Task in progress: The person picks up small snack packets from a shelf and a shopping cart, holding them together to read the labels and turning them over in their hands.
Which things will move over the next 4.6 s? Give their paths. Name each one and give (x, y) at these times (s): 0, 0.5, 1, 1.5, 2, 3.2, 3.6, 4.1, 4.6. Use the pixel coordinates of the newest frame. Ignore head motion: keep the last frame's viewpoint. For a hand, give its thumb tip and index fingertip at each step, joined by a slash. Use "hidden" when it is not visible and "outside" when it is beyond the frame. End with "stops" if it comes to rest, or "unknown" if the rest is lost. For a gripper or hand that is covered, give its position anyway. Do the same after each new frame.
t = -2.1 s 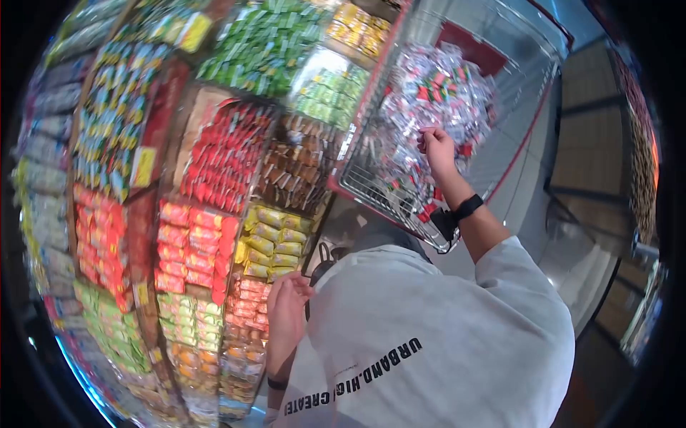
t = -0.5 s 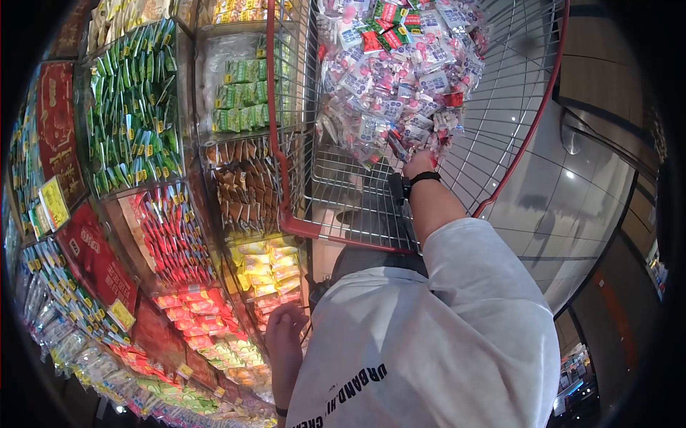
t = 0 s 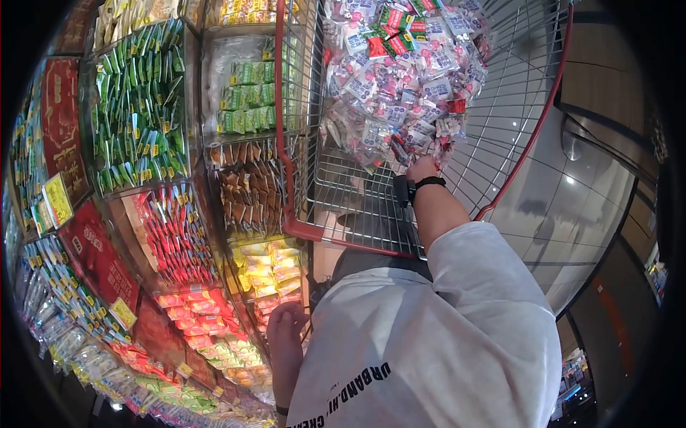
bunch of red and green snack packets: (420, 159) (415, 164) (406, 162) (256, 341) (250, 393) (264, 397) (265, 398) (266, 387) (267, 393)
red and green snack packet: hidden hidden hidden hidden hidden (214, 387) (216, 388) (214, 383) (163, 290)
left hand: (287, 314)/(293, 305) (284, 318)/(290, 309) (279, 338)/(283, 327) (259, 364)/(258, 345) (241, 397)/(234, 377) (259, 403)/(252, 391) (260, 403)/(253, 391) (263, 391)/(256, 381) (262, 397)/(257, 384)
right hand: (415, 169)/(422, 163) (403, 171)/(411, 171) (406, 150)/(404, 148) (262, 348)/(241, 326) (263, 401)/(241, 389) (217, 391)/(210, 385) (216, 392)/(206, 385) (218, 388)/(203, 377) (164, 294)/(153, 284)

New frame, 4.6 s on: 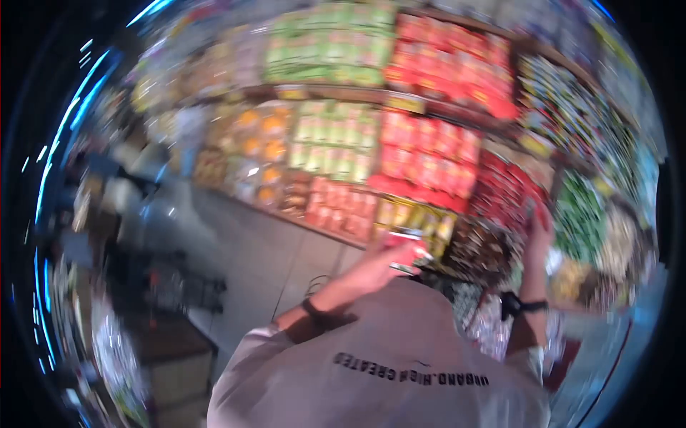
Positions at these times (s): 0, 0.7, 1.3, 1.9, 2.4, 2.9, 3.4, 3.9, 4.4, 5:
bunch of red and green snack packets: (405, 248) (384, 249) (377, 251) (376, 249) (382, 247) (395, 249) (386, 247) (387, 239) (406, 249) (413, 249)
red and green snack packet: hidden hidden hidden hidden hidden hidden (420, 227) (416, 228) (433, 251) (555, 183)
left hand: (409, 243)/(419, 239) (388, 243)/(394, 237) (381, 243)/(387, 239) (380, 243)/(386, 237) (385, 242)/(395, 236) (399, 247)/(406, 242) (394, 249)/(399, 238) (404, 249)/(401, 234) (418, 260)/(418, 247) (425, 255)/(422, 247)
right hand: (534, 212)/(537, 202) (552, 178)/(560, 180) (536, 181)/(536, 173) (532, 190)/(532, 173) (493, 208)/(491, 198) (400, 259)/(400, 242) (420, 237)/(419, 239) (414, 237)/(414, 232) (435, 250)/(435, 246) (552, 188)/(557, 192)

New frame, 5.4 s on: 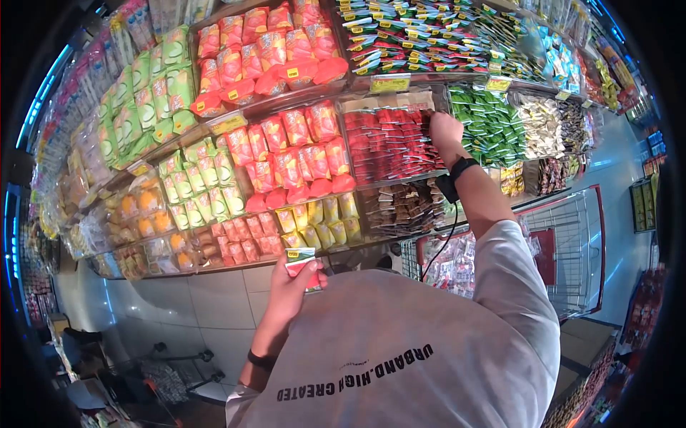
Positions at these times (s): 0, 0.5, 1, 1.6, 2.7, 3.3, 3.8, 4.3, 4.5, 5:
bunch of red and green snack packets: (302, 264) (306, 270) (304, 276) (300, 278) (290, 278) (285, 276) (287, 276) (283, 275) (280, 282) (278, 288)
red and green snack packet: hidden hidden hidden (308, 254) (355, 200) (451, 129) (455, 122) hidden hidden hidden
left hand: (314, 263)/(310, 257) (302, 256)/(310, 255) (274, 252)/(309, 253) (288, 263)/(304, 257) (280, 269)/(293, 264) (270, 267)/(287, 261) (272, 264)/(290, 264) (269, 265)/(288, 262) (263, 269)/(282, 268) (258, 274)/(277, 270)
right hand: (436, 118)/(436, 121) (421, 133)/(416, 131) (309, 283)/(311, 268) (320, 245)/(319, 231) (359, 205)/(354, 196) (441, 124)/(442, 121) (448, 119)/(450, 119) (427, 104)/(428, 101) (426, 108)/(426, 105) (409, 111)/(414, 107)

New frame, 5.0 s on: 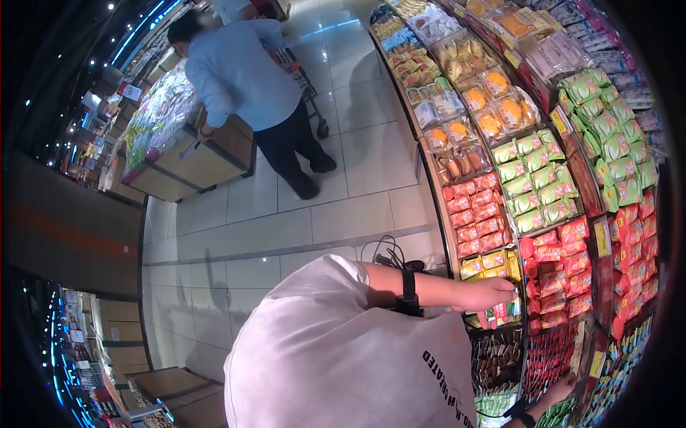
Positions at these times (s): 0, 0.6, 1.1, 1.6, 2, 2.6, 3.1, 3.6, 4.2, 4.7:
bunch of red and green snack packets: (497, 309) (493, 326) (497, 330) (499, 339) (517, 327) (555, 362) (573, 370) hidden hidden hidden
left hand: (516, 295)/(512, 307) (505, 320)/(506, 317) (511, 324)/(506, 326) (503, 333)/(504, 331) (514, 319)/(510, 317) (509, 320)/(505, 323) (501, 312)/(498, 317) (503, 332)/(498, 336) (488, 378)/(483, 379) (477, 384)/(472, 384)
right hand: (570, 371)/(571, 373) (509, 331)/(513, 325) (513, 335)/(514, 337) (515, 340)/(519, 337) (514, 341)/(522, 333) (553, 365)/(556, 361) (570, 372)/(575, 366) (552, 396)/(564, 392) outside outside

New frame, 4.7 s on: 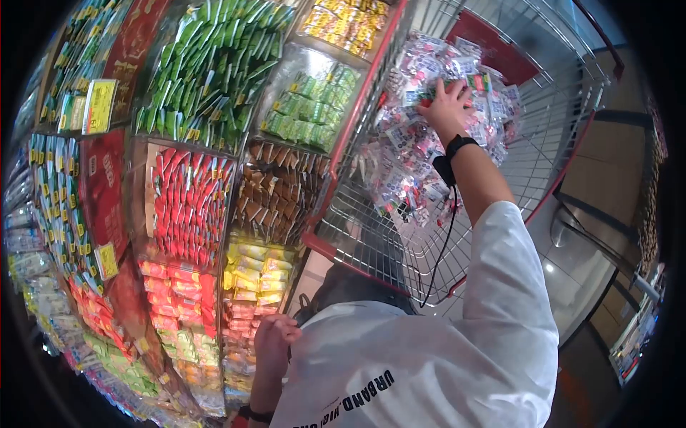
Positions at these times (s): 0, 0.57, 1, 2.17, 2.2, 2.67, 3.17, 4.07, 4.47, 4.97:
bunch of red and green snack packets: (447, 92) (442, 95) (456, 90) (215, 403) (215, 403) (224, 403) (225, 414) (228, 398) (232, 398) (235, 396)
red and green snack packet: hidden hidden hidden hidden hidden (202, 389) (188, 381) (189, 286) (157, 185) (173, 145)
left hand: (278, 322)/(285, 319) (273, 326)/(280, 323) (272, 331)/(279, 326) (218, 403)/(210, 378) (217, 402)/(212, 379) (217, 402)/(220, 388) (219, 409)/(215, 398) (230, 393)/(227, 382) (234, 394)/(231, 383) (236, 392)/(235, 382)
right hand: (423, 109)/(442, 80) (436, 111)/(438, 94) (441, 94)/(455, 80) (229, 397)/(208, 390) (228, 398)/(207, 390) (217, 395)/(199, 382) (195, 383)/(197, 380) (186, 287)/(181, 279) (156, 185)/(153, 177) (170, 151)/(173, 141)

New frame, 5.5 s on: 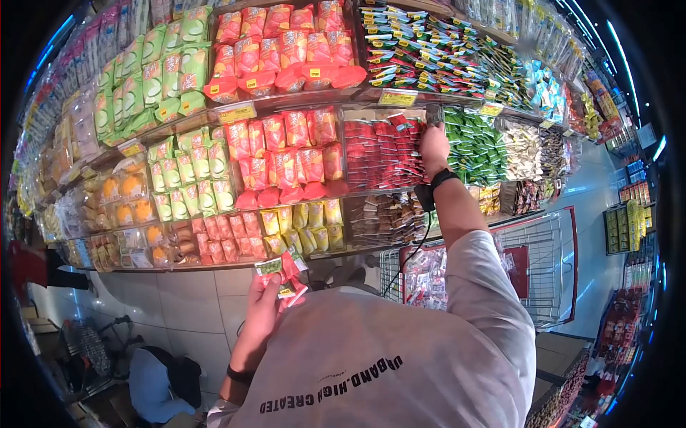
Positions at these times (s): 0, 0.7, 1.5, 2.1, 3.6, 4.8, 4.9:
bunch of red and green snack packets: (282, 275) (292, 275) (300, 273) (291, 273) (284, 268) (273, 270) (272, 269)
red and green snack packet: hidden hidden (321, 260) (378, 169) hidden hidden hidden
red and green snack packet: hidden hidden hidden hidden (307, 274) (381, 175) (394, 134)
left hand: (275, 275)/(283, 265) (286, 273)/(294, 262) (297, 271)/(303, 257) (289, 264)/(296, 260) (281, 266)/(283, 244) (273, 266)/(282, 259) (272, 267)/(281, 260)
right hand: (428, 130)/(428, 135) (433, 130)/(431, 127) (321, 265)/(322, 257) (386, 165)/(378, 160) (312, 297)/(316, 274) (377, 176)/(378, 173) (389, 147)/(392, 144)

